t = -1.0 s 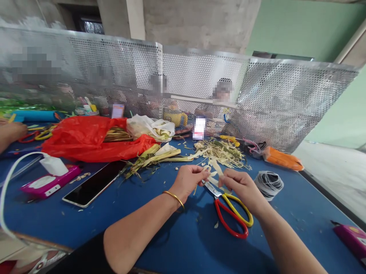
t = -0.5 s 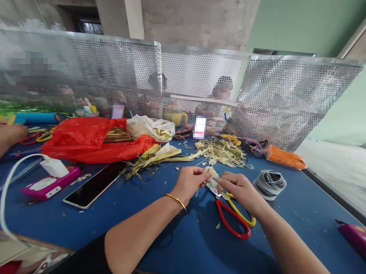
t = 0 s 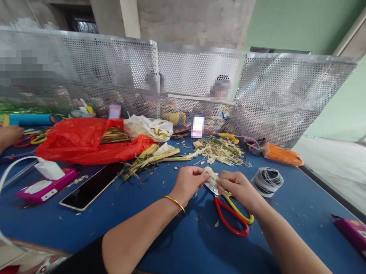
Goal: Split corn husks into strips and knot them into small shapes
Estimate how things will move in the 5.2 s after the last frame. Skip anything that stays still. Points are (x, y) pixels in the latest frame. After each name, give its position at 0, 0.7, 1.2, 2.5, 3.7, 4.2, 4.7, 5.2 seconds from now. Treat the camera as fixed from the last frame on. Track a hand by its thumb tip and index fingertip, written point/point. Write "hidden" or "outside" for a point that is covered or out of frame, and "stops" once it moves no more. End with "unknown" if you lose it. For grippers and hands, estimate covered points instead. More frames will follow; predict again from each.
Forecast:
pale knotted corn husk strips: (212, 177) (213, 177) (213, 177) (223, 198) (220, 194) (215, 187) (211, 184) (201, 171)
left hand: (209, 174)/(210, 178) (213, 179)/(213, 180) (214, 179)/(214, 180) (224, 198)/(224, 204) (224, 194)/(223, 203) (221, 193)/(222, 201) (217, 186)/(219, 192) (208, 173)/(207, 172)
right hand: (216, 180)/(220, 196) (219, 184)/(223, 196) (216, 181)/(224, 196) (218, 172)/(224, 180) (223, 170)/(225, 174) (218, 170)/(217, 180) (226, 167)/(224, 167) (207, 187)/(198, 183)

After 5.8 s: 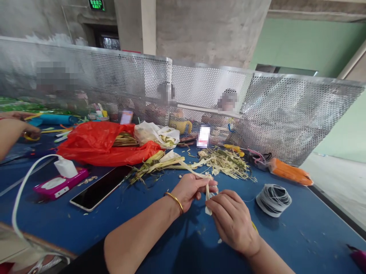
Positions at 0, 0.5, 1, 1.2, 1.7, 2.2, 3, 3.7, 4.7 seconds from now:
pale knotted corn husk strips: (208, 184) (206, 186) (206, 185) (208, 185) (210, 183) (213, 188) (222, 199) (215, 188) (211, 185)
left hand: (215, 180)/(216, 183) (214, 179)/(215, 184) (214, 179)/(215, 181) (218, 184)/(213, 187) (215, 177)/(213, 185) (222, 190)/(218, 198) (227, 198)/(226, 208) (220, 184)/(219, 191) (219, 181)/(216, 183)
right hand: (215, 210)/(205, 208) (211, 219)/(200, 218) (215, 188)/(216, 192) (217, 188)/(216, 195) (225, 187)/(229, 199) (220, 186)/(216, 190) (224, 182)/(222, 192) (227, 183)/(223, 186) (217, 203)/(221, 210)

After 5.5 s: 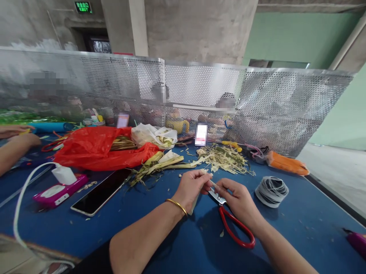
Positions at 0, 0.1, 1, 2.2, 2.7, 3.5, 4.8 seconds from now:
pale knotted corn husk strips: (209, 179) (209, 179) (213, 187) (221, 201) (209, 182) (212, 182) (210, 185)
left hand: (213, 175)/(211, 181) (213, 176)/(211, 182) (217, 181)/(212, 189) (223, 198)/(218, 211) (212, 183)/(216, 182) (220, 185)/(217, 182) (215, 181)/(208, 179)
right hand: (214, 185)/(218, 197) (213, 189)/(219, 202) (222, 179)/(222, 192) (226, 176)/(229, 183) (219, 188)/(216, 190) (217, 188)/(212, 189) (217, 189)/(208, 187)

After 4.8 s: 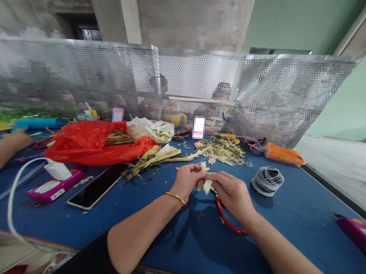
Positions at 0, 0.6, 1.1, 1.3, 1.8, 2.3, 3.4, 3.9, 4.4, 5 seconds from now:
pale knotted corn husk strips: (206, 177) (217, 179) (214, 174) (209, 169) (212, 170) (213, 174) (221, 191) (214, 178) (210, 176) (203, 174)
left hand: (212, 172)/(204, 171) (222, 184)/(219, 187) (217, 180)/(214, 180) (213, 174)/(210, 175) (215, 176)/(211, 177) (218, 178)/(213, 179) (227, 195)/(222, 199) (221, 182)/(215, 187) (217, 178)/(214, 183) (211, 168)/(208, 176)
right hand: (214, 181)/(204, 179) (216, 176)/(216, 182) (217, 173)/(221, 182) (223, 173)/(217, 169) (222, 170)/(224, 183) (221, 178)/(222, 189) (226, 162)/(227, 171) (219, 168)/(220, 177) (227, 166)/(228, 167) (212, 187)/(203, 184)

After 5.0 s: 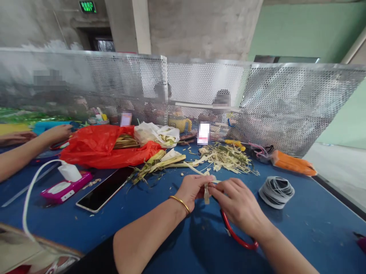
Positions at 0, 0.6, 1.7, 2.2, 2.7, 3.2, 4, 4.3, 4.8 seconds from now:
pale knotted corn husk strips: (208, 180) (210, 179) (210, 180) (213, 171) (206, 165) (204, 170) (209, 171) (210, 176) (213, 179)
left hand: (217, 175)/(213, 183) (219, 178)/(216, 179) (220, 180)/(211, 183) (214, 168)/(215, 174) (210, 164)/(209, 170) (211, 167)/(206, 174) (213, 168)/(213, 178) (215, 173)/(212, 180) (223, 186)/(220, 195)
right hand: (218, 195)/(208, 191) (210, 208)/(205, 213) (224, 182)/(226, 192) unknown

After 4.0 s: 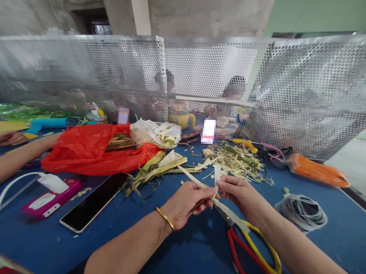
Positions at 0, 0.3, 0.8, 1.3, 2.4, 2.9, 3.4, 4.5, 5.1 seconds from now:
pale knotted corn husk strips: (214, 192) (215, 198) (219, 204) (217, 205) (209, 183) (208, 185) (207, 184) (206, 188) (208, 186)
left hand: (219, 189)/(219, 200) (221, 197)/(217, 205) (232, 216)/(228, 227) (227, 201)/(217, 213) (215, 188)/(215, 185) (215, 190)/(212, 184) (215, 184)/(210, 188) (215, 184)/(207, 196) (216, 184)/(209, 194)
right hand: (216, 182)/(217, 190) (220, 178)/(224, 186) (209, 192)/(218, 199) (217, 192)/(215, 198) (206, 209)/(205, 210) (203, 216)/(207, 225) (211, 187)/(220, 200) (211, 189)/(216, 195) (213, 186)/(218, 193)

